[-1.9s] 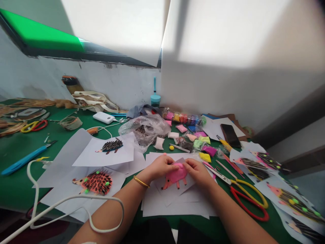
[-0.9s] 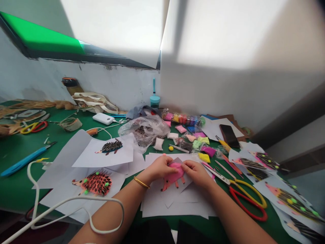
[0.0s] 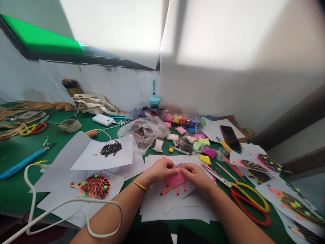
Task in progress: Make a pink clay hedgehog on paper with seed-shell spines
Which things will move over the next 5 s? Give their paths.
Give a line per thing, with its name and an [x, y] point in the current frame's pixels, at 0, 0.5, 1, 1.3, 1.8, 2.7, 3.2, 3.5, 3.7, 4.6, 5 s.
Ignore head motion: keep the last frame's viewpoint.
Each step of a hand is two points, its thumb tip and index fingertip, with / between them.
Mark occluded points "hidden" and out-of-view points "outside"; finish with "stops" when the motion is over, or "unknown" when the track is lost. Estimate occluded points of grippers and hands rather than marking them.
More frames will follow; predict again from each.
right hand: [180, 169]/[182, 176] [181, 169]/[184, 176] [181, 169]/[185, 176] [181, 170]/[185, 176] [180, 170]/[179, 174] [181, 169]/[184, 176] [181, 171]/[180, 174] [180, 176]/[178, 168] [181, 175]/[178, 166] [182, 169]/[179, 161] [181, 169]/[179, 159]

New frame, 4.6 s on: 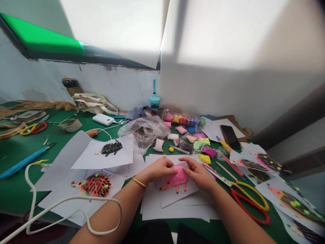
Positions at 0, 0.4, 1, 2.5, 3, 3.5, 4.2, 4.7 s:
paper card with pink clay hedgehog: [176, 179] [176, 179] [175, 178] [178, 177] [179, 175] [179, 175] [177, 172] [176, 171]
left hand: [178, 172]/[171, 175] [178, 172]/[170, 174] [178, 176]/[172, 173] [176, 171]/[171, 174] [176, 176]/[174, 172] [175, 178]/[178, 163] [172, 177]/[176, 160] [177, 180]/[177, 158]
right hand: [182, 168]/[179, 160] [182, 168]/[179, 158] [180, 175]/[178, 158] [183, 167]/[180, 156] [184, 166]/[182, 154] [183, 165]/[182, 154] [183, 173]/[183, 151] [182, 174]/[183, 152]

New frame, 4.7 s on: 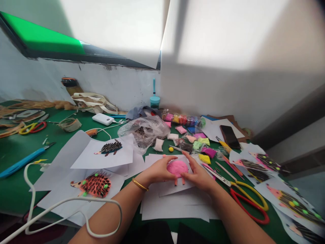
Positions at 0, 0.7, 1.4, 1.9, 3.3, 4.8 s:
left hand: [177, 179]/[177, 158] [172, 170]/[174, 156] [171, 165]/[172, 155] [171, 168]/[172, 157] [171, 169]/[172, 163] [169, 164]/[171, 164]
right hand: [182, 173]/[183, 152] [183, 171]/[186, 149] [184, 167]/[188, 148] [184, 168]/[187, 149] [184, 165]/[182, 162] [183, 164]/[181, 162]

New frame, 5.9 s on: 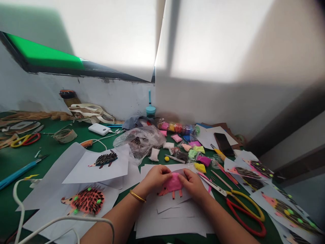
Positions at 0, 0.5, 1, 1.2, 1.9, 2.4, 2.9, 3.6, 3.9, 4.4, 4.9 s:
left hand: [172, 174]/[172, 177] [173, 174]/[174, 177] [173, 172]/[173, 177] [173, 173]/[173, 179] [160, 170]/[161, 169] [161, 210]/[162, 177] [164, 210]/[159, 175] [165, 211]/[162, 178] [171, 201]/[165, 180] [173, 201]/[169, 180] [171, 198]/[169, 182]
right hand: [179, 175]/[180, 180] [180, 174]/[182, 181] [179, 175]/[179, 182] [179, 177]/[178, 182] [183, 180]/[180, 176] [185, 178]/[182, 178] [186, 176]/[183, 177] [178, 183]/[174, 179] stops

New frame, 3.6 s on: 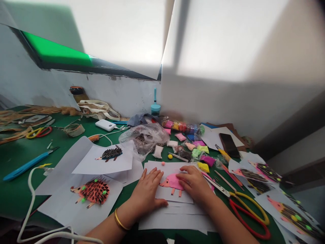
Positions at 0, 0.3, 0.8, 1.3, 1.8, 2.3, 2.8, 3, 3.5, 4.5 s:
left hand: [167, 206]/[165, 174] [173, 197]/[168, 176] [175, 197]/[171, 176] [174, 194]/[171, 178] [174, 194]/[171, 181] [174, 199]/[175, 182] [174, 199]/[174, 182] [173, 198]/[174, 183] [172, 199]/[175, 178] [171, 199]/[174, 172]
right hand: [181, 180]/[176, 176] [181, 181]/[175, 176] [181, 181]/[175, 176] [181, 180]/[175, 176] [183, 185]/[175, 183] [187, 187]/[177, 181] [187, 185]/[178, 176] [186, 183]/[179, 174] [182, 186]/[180, 171] [176, 182]/[177, 164]

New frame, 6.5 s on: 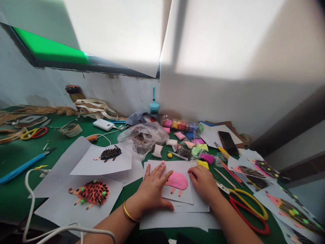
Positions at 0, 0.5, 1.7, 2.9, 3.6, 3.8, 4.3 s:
left hand: [173, 212]/[172, 172] [174, 212]/[174, 173] [163, 169]/[164, 166] [166, 161]/[167, 160] [171, 168]/[174, 166] [174, 172]/[179, 169] [170, 169]/[175, 166]

